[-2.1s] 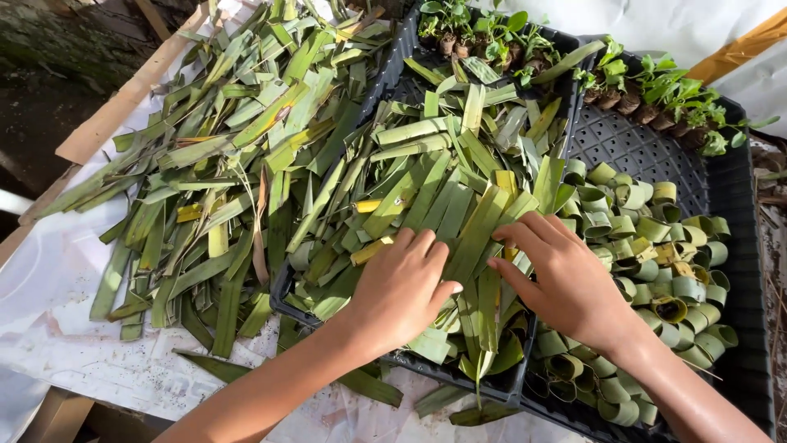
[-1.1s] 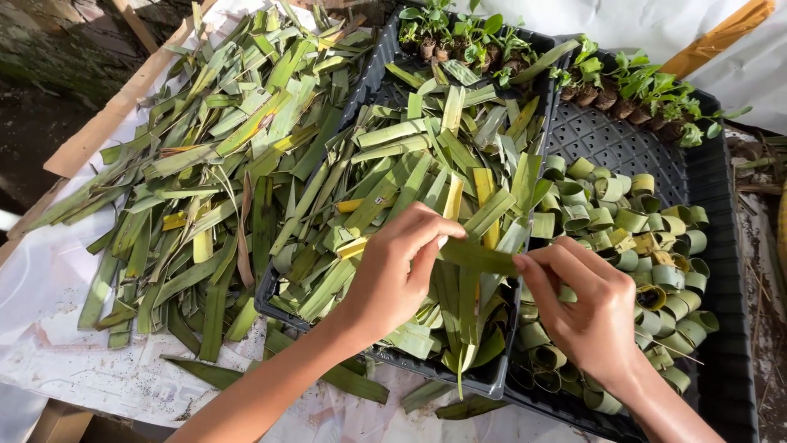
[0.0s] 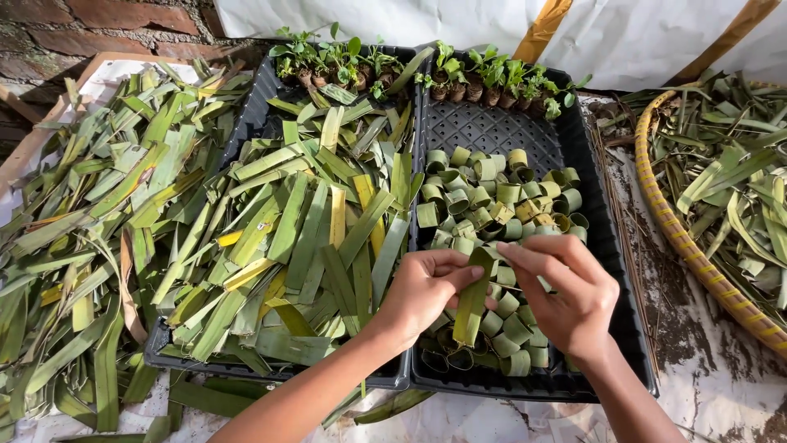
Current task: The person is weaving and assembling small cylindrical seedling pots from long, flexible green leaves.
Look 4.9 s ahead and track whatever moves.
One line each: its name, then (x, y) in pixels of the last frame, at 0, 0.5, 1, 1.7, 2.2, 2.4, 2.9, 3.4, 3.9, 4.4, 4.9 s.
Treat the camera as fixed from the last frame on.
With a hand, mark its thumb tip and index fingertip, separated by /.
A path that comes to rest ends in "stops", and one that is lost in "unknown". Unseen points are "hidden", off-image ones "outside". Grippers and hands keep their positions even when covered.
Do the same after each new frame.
yellow-green leaf strip: (473, 293) (484, 266) (478, 262) (477, 263) (467, 256) (473, 259) (475, 261) (487, 254) (467, 245) (455, 242) (459, 240)
left hand: (485, 273)/(486, 272) (481, 261)/(486, 248) (471, 264)/(487, 251) (457, 254)/(478, 253) (457, 261)/(467, 239) (463, 263)/(472, 247) (467, 265)/(472, 254) (480, 280)/(476, 258) (463, 259)/(467, 250) (450, 248)/(453, 242) (454, 247)/(457, 243)
right hand: (512, 254)/(503, 249) (504, 255)/(488, 255) (489, 252)/(488, 236) (482, 261)/(474, 254) (469, 300)/(470, 267) (476, 290)/(491, 275) (475, 280)/(481, 280) (492, 264)/(498, 273) (492, 270)/(493, 271) (493, 283)/(499, 281) (505, 292)/(507, 285)

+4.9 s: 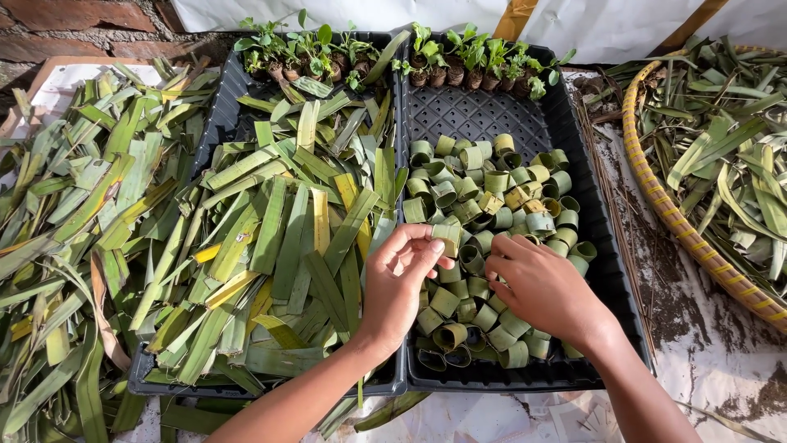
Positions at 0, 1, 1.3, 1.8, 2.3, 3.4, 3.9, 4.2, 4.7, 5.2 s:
yellow-green leaf strip: (446, 236) (448, 244) (448, 243) (453, 247) (459, 252) (450, 260) (450, 260) (452, 246) (457, 255) (456, 261)
thin wooden pin stick: (482, 274) (464, 256) (462, 255) hidden hidden (463, 268) (461, 263) (465, 253) (464, 264) (464, 276)
left hand: (442, 244)/(445, 239) (444, 258)/(443, 244) (445, 259)/(440, 243) (447, 273)/(450, 255) (448, 276)/(458, 259) (436, 259)/(448, 256) (438, 260)/(450, 262) (446, 263)/(455, 248) (445, 268)/(454, 251) (458, 279)/(457, 274)
right hand: (497, 283)/(500, 276) (477, 269)/(466, 262) (477, 271)/(467, 262) (481, 277)/(468, 267) (481, 282)/(466, 266) (483, 281)/(466, 270) (480, 280)/(466, 266) (476, 271)/(466, 265) (483, 275)/(471, 274) (477, 283)/(472, 289)

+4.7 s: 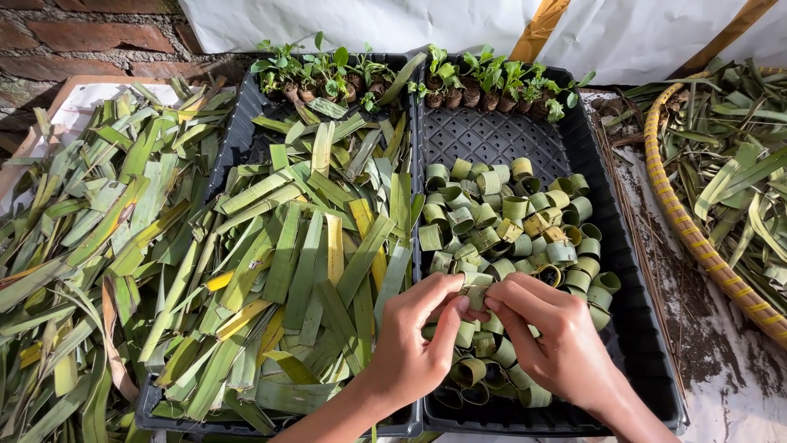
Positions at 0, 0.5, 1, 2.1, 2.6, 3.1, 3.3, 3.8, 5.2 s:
yellow-green leaf strip: (476, 292) (474, 297) (475, 303) (472, 298) (458, 277) (464, 280) (462, 280) (456, 267) (461, 274)
thin wooden pin stick: (483, 300) (482, 312) (482, 325) hidden (469, 292) (486, 292) (483, 293) (513, 279) (510, 282)
left hand: (463, 306)/(474, 289) (477, 317)/(475, 311) (467, 317)/(469, 316) (473, 314)/(465, 319) (459, 293)/(462, 292) (463, 301)/(466, 295) (460, 302)/(465, 295) (451, 286)/(452, 280) (445, 286)/(455, 278)
right hand: (502, 311)/(490, 311) (495, 319)/(490, 326) (487, 335)/(495, 345) (521, 305)/(515, 300) (482, 317)/(470, 317) (503, 307)/(488, 300) (502, 310)/(486, 309) (530, 299)/(509, 298) (523, 287)/(518, 274)

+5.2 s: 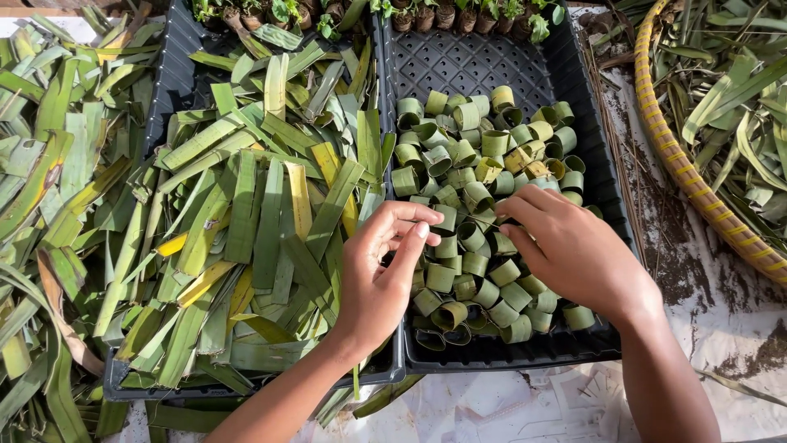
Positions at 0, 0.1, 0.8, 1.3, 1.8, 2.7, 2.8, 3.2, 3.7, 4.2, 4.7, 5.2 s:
green leaf strip: (332, 207) (332, 207) (335, 211) (336, 212) (417, 247) (506, 254) (507, 257) (480, 235) (480, 230) (460, 213) (461, 212) (471, 217)
left hand: (425, 233)/(435, 223) (425, 243)/(434, 233) (330, 255)/(311, 229) (334, 230)/(325, 229) (373, 247)/(372, 203) (496, 266)/(495, 275) (502, 272)/(495, 276) (476, 234)/(488, 248) (473, 232)/(483, 230) (453, 218)/(471, 185) (450, 219)/(465, 175) (449, 231)/(476, 189)
right hand: (508, 229)/(503, 215) (509, 229)/(500, 217) (357, 233)/(349, 223) (359, 241)/(347, 216) (430, 251)/(427, 239) (529, 223)/(529, 227) (519, 227)/(513, 225) (503, 219)/(488, 223) (502, 223)/(494, 192) (463, 246)/(453, 220) (466, 253)/(487, 220) (471, 232)/(484, 238)

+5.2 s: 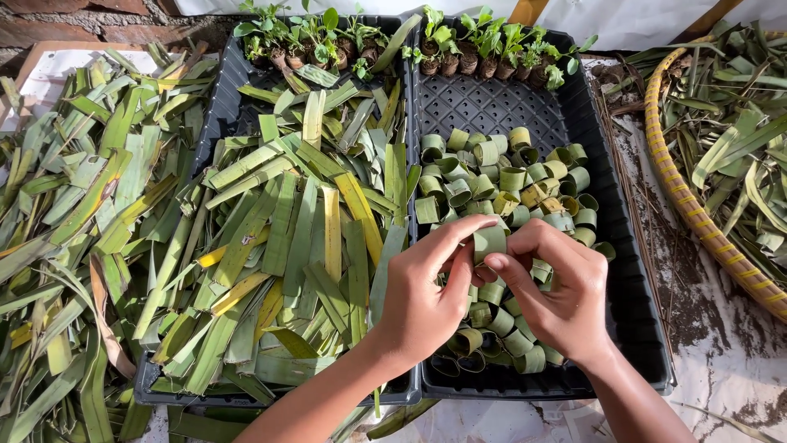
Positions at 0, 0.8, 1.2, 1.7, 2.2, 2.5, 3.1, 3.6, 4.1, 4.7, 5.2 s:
green leaf strip: (489, 244) (496, 231) (487, 222) (473, 220) (470, 223) (476, 224) (485, 229) (477, 222) (472, 242) (477, 257) (482, 258)
thin wooden pin stick: hidden hidden hidden (492, 242) (480, 241) (488, 239) (489, 251) (483, 241) (486, 249) (486, 261) hidden
left hand: (467, 256)/(495, 218) (486, 242)/(493, 226) (478, 231)/(480, 226) (467, 226)/(470, 225) (464, 238)/(462, 225) (470, 244)/(468, 230) (475, 256)/(481, 239) (464, 233)/(470, 223) (458, 243)/(470, 238) (462, 256)/(472, 250) (468, 262)/(479, 257)
right hand: (488, 259)/(501, 265) (508, 230)/(505, 258) (519, 263)/(525, 253) (512, 245)/(510, 251) (502, 253)/(483, 243) (503, 256)/(492, 241) (502, 261)/(493, 255) (499, 257)/(481, 254) (501, 264)/(492, 269) (508, 284)/(496, 279) (511, 287)/(497, 282)

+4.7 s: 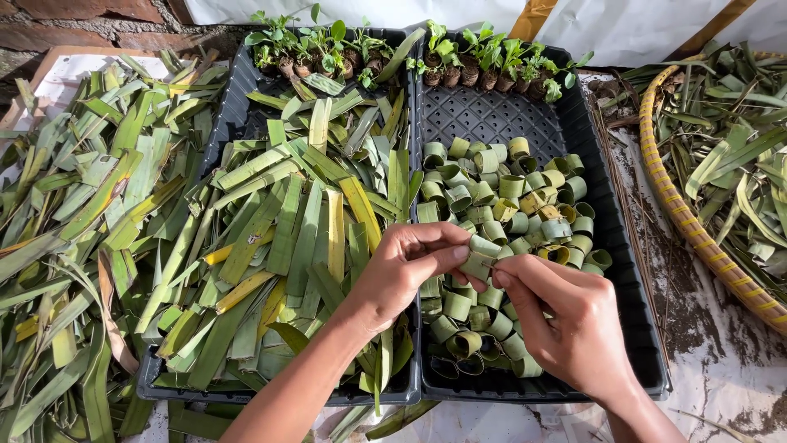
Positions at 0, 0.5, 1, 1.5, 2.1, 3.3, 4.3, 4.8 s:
green leaf strip: (481, 258) (486, 259) (485, 245) (490, 245) (486, 256) (463, 234) hidden hidden
left hand: (467, 258)/(477, 252) (472, 263)/(483, 258) (479, 261)/(482, 250) (479, 263)/(483, 252) (478, 270)/(486, 263) (465, 246)/(462, 238) (464, 264)/(471, 250) (338, 272)/(339, 248)
right hand: (511, 286)/(500, 280) (513, 288)/(501, 282) (507, 269)/(496, 267) (505, 271)/(500, 275) (487, 273)/(497, 284) (499, 297)/(490, 290) (521, 270)/(522, 271) (478, 280)/(478, 260)

